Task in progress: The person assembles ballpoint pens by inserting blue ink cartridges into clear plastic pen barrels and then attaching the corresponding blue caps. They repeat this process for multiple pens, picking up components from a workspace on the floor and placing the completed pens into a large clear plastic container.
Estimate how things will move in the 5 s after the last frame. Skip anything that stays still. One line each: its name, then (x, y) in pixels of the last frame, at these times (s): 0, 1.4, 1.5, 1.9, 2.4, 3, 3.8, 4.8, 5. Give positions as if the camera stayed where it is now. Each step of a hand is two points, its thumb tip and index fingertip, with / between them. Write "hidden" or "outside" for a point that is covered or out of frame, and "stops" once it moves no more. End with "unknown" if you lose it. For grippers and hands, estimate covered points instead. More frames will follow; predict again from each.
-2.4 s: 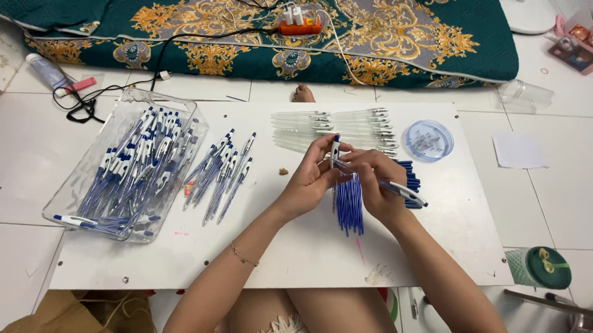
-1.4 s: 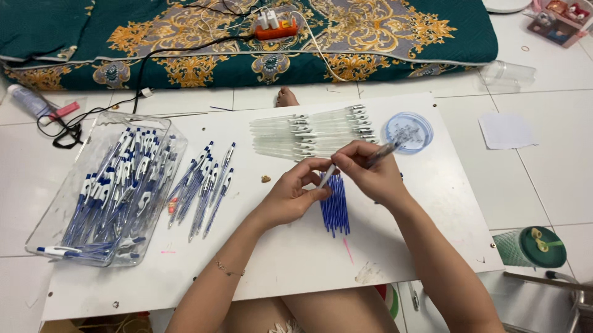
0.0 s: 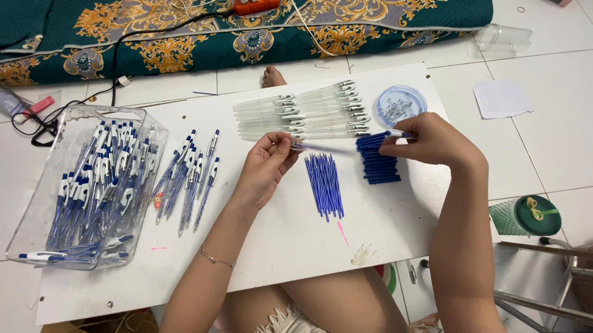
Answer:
blue and white ballpoint pen: (402, 135) (411, 102) (411, 104) (366, 129) (340, 130) (345, 130) (393, 142) (347, 188) (394, 146)
clear pen with white clip: (322, 148) (414, 88) (420, 95) (349, 123) hidden hidden hidden hidden hidden
clear pen with white clip: (206, 168) (206, 168) (206, 168) (206, 168) (206, 168) (204, 177) (209, 139) (305, 145) (311, 150)
clear pen with white clip: (206, 194) (206, 194) (206, 194) (206, 194) (206, 194) (204, 202) (237, 204) stops
blue ink cartridge: (320, 148) (331, 147) (312, 167) hidden hidden hidden hidden hidden hidden
dark blue pen cap plunger: hidden hidden hidden hidden hidden hidden hidden (311, 121) (321, 129)
left hand: (287, 139)/(290, 136) (316, 164)/(318, 173) (314, 171)/(308, 184) (325, 199)/(321, 205) (340, 205)/(318, 200) (211, 154)/(211, 155) (215, 145)/(208, 133) (299, 155)/(306, 150) (301, 161)/(310, 154)
right hand: (387, 156)/(388, 149) (387, 97)/(392, 106) (407, 109)/(416, 122) (384, 126)/(369, 103) (346, 125)/(337, 120) (348, 123)/(338, 116) (389, 118)/(350, 128) (309, 163)/(313, 163) (364, 123)/(341, 134)

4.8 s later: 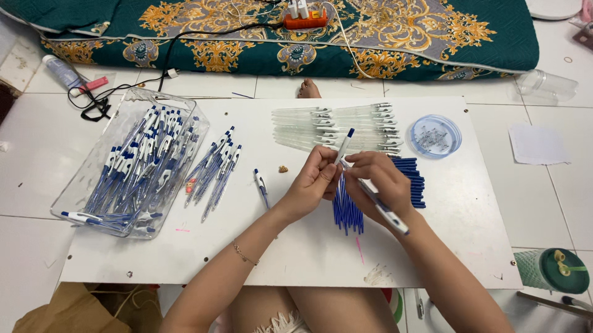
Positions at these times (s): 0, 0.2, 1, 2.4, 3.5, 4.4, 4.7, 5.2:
blue and white ballpoint pen: (378, 203) (431, 169) (520, 139) (439, 147) (510, 129) (380, 166) (395, 159) (384, 171)
clear pen with white clip: (340, 155) (345, 161) (348, 174) (352, 157) (447, 132) (406, 172) hidden hidden
blue ink cartridge: hidden hidden (389, 150) (361, 155) (373, 173) (343, 193) hidden hidden
dark blue pen cap plunger: (350, 133) (359, 143) (442, 134) hidden hidden hidden hidden hidden
left hand: (333, 164)/(341, 160) (335, 170)/(343, 165) (340, 175)/(358, 164) (335, 165)/(341, 156) (356, 198)/(357, 208) (347, 214)/(335, 227) (369, 218)/(344, 201) (364, 211)/(342, 184)
right hand: (343, 173)/(348, 173) (404, 143)/(379, 149) (465, 135)/(465, 131) (386, 150)/(382, 140) (483, 105)/(462, 114) (389, 170)/(391, 173) (395, 166)/(400, 164) (378, 175)/(387, 179)

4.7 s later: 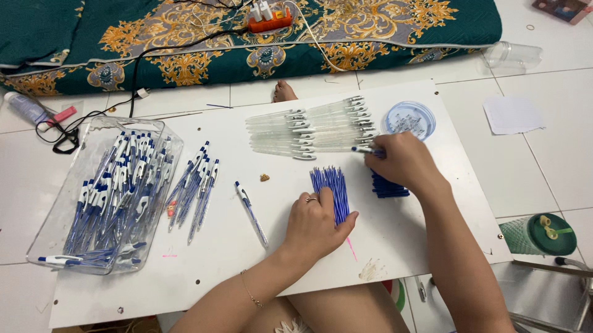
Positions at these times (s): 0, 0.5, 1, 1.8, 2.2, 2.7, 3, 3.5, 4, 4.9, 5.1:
blue and white ballpoint pen: (372, 151) (362, 164) (356, 173) (359, 175) (411, 132) (354, 148) (333, 148) (332, 148) (379, 189) (345, 219) (344, 217)
clear pen with white clip: (251, 215) (251, 215) (251, 215) (251, 215) (251, 215) (251, 215) (251, 215) (251, 215) (242, 218) (296, 182) (295, 184)
left hand: (353, 214)/(327, 200) (348, 208)/(323, 183) (356, 213)/(330, 181) (365, 243)/(346, 185) (365, 243)/(347, 187) (365, 238)/(349, 188) (362, 233)/(352, 187) (361, 234)/(351, 190) (241, 194)/(236, 194) (292, 162)/(306, 155) (295, 165)/(310, 159)
right hand: (373, 158)/(377, 155) (357, 170)/(367, 172) (350, 181)/(356, 177) (358, 189)/(369, 184) (406, 139)/(418, 136) (370, 142)/(358, 133) (340, 134)/(337, 132) (343, 138)/(330, 132) (362, 160)/(347, 136) (309, 191)/(312, 192) (307, 191)/(311, 192)

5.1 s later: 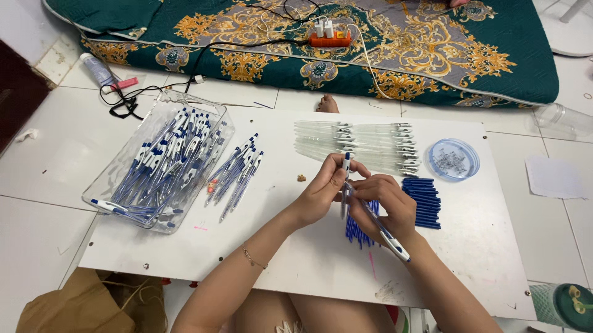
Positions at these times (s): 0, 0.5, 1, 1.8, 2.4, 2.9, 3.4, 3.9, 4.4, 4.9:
blue and white ballpoint pen: (380, 227) (427, 200) (400, 191) (456, 179) (447, 171) (440, 168) (447, 175) (448, 163) (388, 163) (321, 151)
clear pen with white clip: (346, 183) (352, 177) (361, 188) (333, 188) (379, 161) (432, 154) (453, 153) (464, 154) hidden hidden
blue ink cartridge: hidden hidden hidden (323, 195) (370, 162) (372, 180) (373, 179) (361, 194) hidden hidden
dark blue pen cap plunger: (347, 155) (364, 167) (370, 183) (426, 181) hidden hidden hidden hidden hidden hidden
left hand: (343, 168)/(355, 167) (350, 175)/(361, 173) (351, 183)/(369, 181) (333, 156)/(341, 159) (336, 162)/(338, 160) (361, 184)/(370, 187) (362, 187)/(371, 188) (357, 210)/(363, 209) (371, 239)/(365, 224) (259, 169)/(257, 169)
right hand: (349, 195)/(353, 196) (402, 170)/(384, 165) (378, 179)/(374, 178) (443, 191)/(444, 187) (421, 187)/(421, 166) (415, 149)/(408, 152) (433, 152)/(417, 156) (454, 175)/(461, 166) (410, 165)/(407, 154) (333, 155)/(332, 150)

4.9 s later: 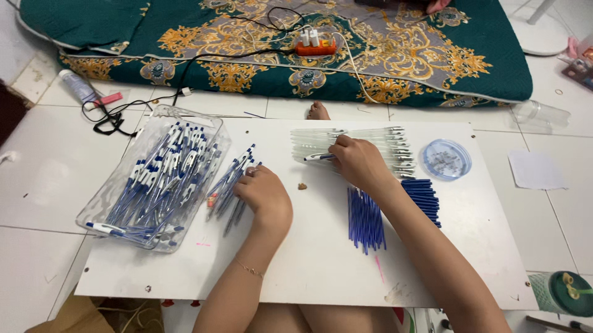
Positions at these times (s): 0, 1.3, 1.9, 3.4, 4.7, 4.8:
blue and white ballpoint pen: (323, 157) (380, 208) (407, 221) (425, 160) (440, 191) (432, 191)
clear pen with white clip: (241, 201) (360, 172) (356, 167) (383, 185) (385, 205) (387, 207)
dark blue pen cap plunger: hidden (351, 142) hidden (387, 172) (424, 187) (424, 184)
left hand: (261, 179)/(259, 179) (351, 177)/(356, 169) (344, 176)/(349, 164) (355, 192)/(373, 177) (357, 183)/(358, 166) (358, 185)/(361, 173)
right hand: (335, 160)/(334, 155) (358, 181)/(360, 178) (385, 193)/(385, 195) (388, 159)/(387, 167) (436, 201)/(430, 193) (433, 201)/(426, 195)

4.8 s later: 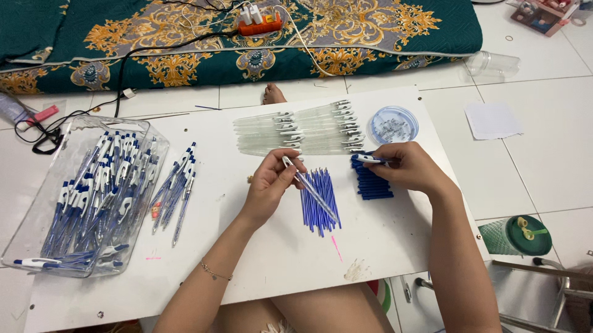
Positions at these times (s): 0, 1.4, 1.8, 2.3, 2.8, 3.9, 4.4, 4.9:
blue and white ballpoint pen: (373, 160) (359, 146) (382, 129) (331, 150) (275, 159) (331, 180) (344, 173) (323, 186)
clear pen with white clip: (310, 189) (344, 145) (395, 116) hidden hidden hidden hidden hidden
clear pen with white clip: hidden hidden hidden hidden (186, 197) (238, 215) (246, 163) (274, 157)
clear pen with white clip: (183, 209) (183, 209) (183, 209) (183, 209) (183, 213) (203, 212) (215, 196) (214, 196)
blue ink cartridge: (313, 192) (325, 166) (318, 182) hidden hidden hidden hidden hidden
left hand: (292, 168)/(295, 154) (320, 185)/(327, 184) (317, 199)/(323, 198) (302, 192)/(303, 180) (208, 180)/(202, 167) (228, 174)/(209, 183) (252, 160)/(253, 152) (271, 152)/(278, 146)
right hand: (375, 170)/(369, 166) (332, 148)/(335, 153) (389, 133)/(390, 133) (343, 145)/(330, 127) (286, 154)/(279, 147) (308, 154)/(299, 151) (296, 151)/(294, 156) (279, 173)/(287, 171)

